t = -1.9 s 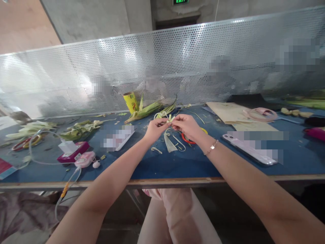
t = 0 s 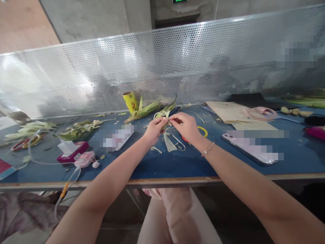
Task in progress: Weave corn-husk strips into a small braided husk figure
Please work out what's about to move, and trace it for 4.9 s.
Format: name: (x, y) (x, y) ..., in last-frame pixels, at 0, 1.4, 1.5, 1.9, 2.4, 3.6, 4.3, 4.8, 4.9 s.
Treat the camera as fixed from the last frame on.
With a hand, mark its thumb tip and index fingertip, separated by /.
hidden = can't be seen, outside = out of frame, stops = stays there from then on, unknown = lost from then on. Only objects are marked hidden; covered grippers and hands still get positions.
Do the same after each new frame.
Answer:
braided corn-husk figure: (167, 122) (168, 130) (169, 130) (171, 130) (163, 124) (159, 124) (160, 125) (163, 128) (163, 128)
red and yellow scissors: (194, 134) (194, 134) (194, 134) (194, 134) (194, 134) (196, 133) (202, 129) stops
left hand: (170, 117)/(168, 123) (172, 125)/(171, 130) (172, 127)/(172, 131) (175, 126)/(175, 128) (167, 121)/(165, 122) (163, 120)/(160, 122) (165, 122)/(162, 124) (168, 125)/(166, 127) (169, 126)/(167, 128)
right hand: (170, 121)/(168, 122) (170, 123)/(172, 126) (170, 123)/(172, 127) (171, 122)/(174, 126) (182, 123)/(183, 122) (189, 127)/(191, 125) (176, 118)/(174, 122) (172, 119)/(172, 120) (172, 119)/(172, 119)

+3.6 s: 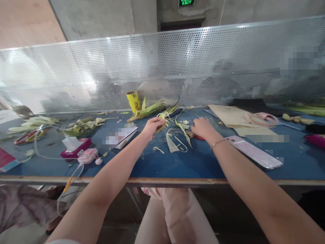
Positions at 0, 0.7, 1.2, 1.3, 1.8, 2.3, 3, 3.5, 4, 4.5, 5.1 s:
braided corn-husk figure: (162, 124) (164, 125) (166, 128) (166, 128) (168, 130) (168, 128) (169, 128) (166, 125) stops
red and yellow scissors: (199, 135) (206, 131) stops
left hand: (167, 121)/(164, 122) (169, 122)/(166, 124) (172, 126)/(169, 128) (172, 127)/(170, 128) (173, 129)/(173, 131) (171, 128)/(172, 129) (171, 129)/(172, 131) (172, 121)/(169, 123) stops
right hand: (191, 128)/(193, 126) (179, 119)/(177, 123) (175, 120)/(175, 120) (175, 120)/(175, 120) (175, 121)/(176, 122) (173, 125)/(171, 126) (174, 126)/(174, 124) (176, 122)/(176, 122) (176, 120)/(177, 121) (180, 119)/(177, 120) (175, 122)/(175, 123)

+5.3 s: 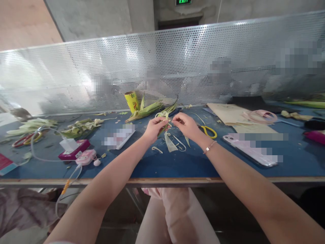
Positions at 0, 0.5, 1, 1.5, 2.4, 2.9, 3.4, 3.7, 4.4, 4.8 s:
right hand: (173, 121)/(173, 123) (170, 122)/(172, 125) (174, 118)/(172, 120) (173, 120)/(171, 117) (173, 123)/(169, 119) (173, 122)/(172, 115) (171, 120)/(172, 116) stops

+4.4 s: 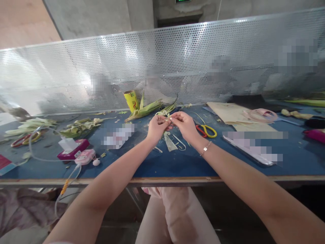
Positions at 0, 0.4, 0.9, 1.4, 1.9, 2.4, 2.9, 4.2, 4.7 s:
left hand: (172, 120)/(166, 120) (170, 118)/(166, 119) (164, 119)/(163, 121) (164, 119)/(163, 121) (162, 119)/(160, 120) (162, 117)/(159, 118) (159, 117)/(157, 117) (166, 119)/(164, 119) (167, 120)/(165, 120)

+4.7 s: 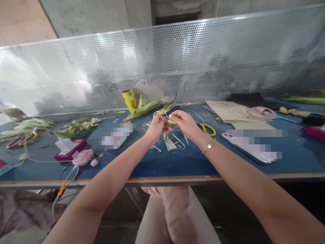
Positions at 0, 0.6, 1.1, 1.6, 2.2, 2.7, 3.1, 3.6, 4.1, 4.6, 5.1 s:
left hand: (166, 119)/(164, 120) (169, 118)/(168, 121) (170, 117)/(168, 122) (167, 119)/(165, 124) (174, 122)/(165, 127) (163, 114)/(160, 121) (166, 114)/(159, 123) (165, 112)/(158, 122) (167, 114)/(159, 122) (166, 115)/(159, 123) (167, 117)/(164, 123)
right hand: (169, 116)/(170, 118) (169, 116)/(169, 119) (169, 114)/(170, 117) (172, 112)/(174, 114) (171, 112)/(173, 114) (170, 115)/(172, 115) (169, 123)/(171, 126) (170, 120)/(174, 123) (170, 119)/(175, 122) (170, 122)/(174, 125) (170, 122)/(173, 125)

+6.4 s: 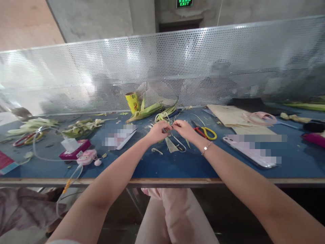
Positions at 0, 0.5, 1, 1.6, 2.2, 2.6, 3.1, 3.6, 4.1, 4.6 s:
left hand: (168, 134)/(172, 132) (171, 131)/(171, 131) (173, 130)/(169, 131) (167, 126)/(167, 127) (172, 126)/(171, 127) (171, 127)/(170, 129) (170, 124)/(167, 126) stops
right hand: (173, 126)/(173, 129) (173, 127)/(173, 129) (172, 128)/(171, 130) (172, 128)/(170, 128) (173, 124)/(171, 125) (174, 122)/(173, 122) (173, 125)/(172, 126) stops

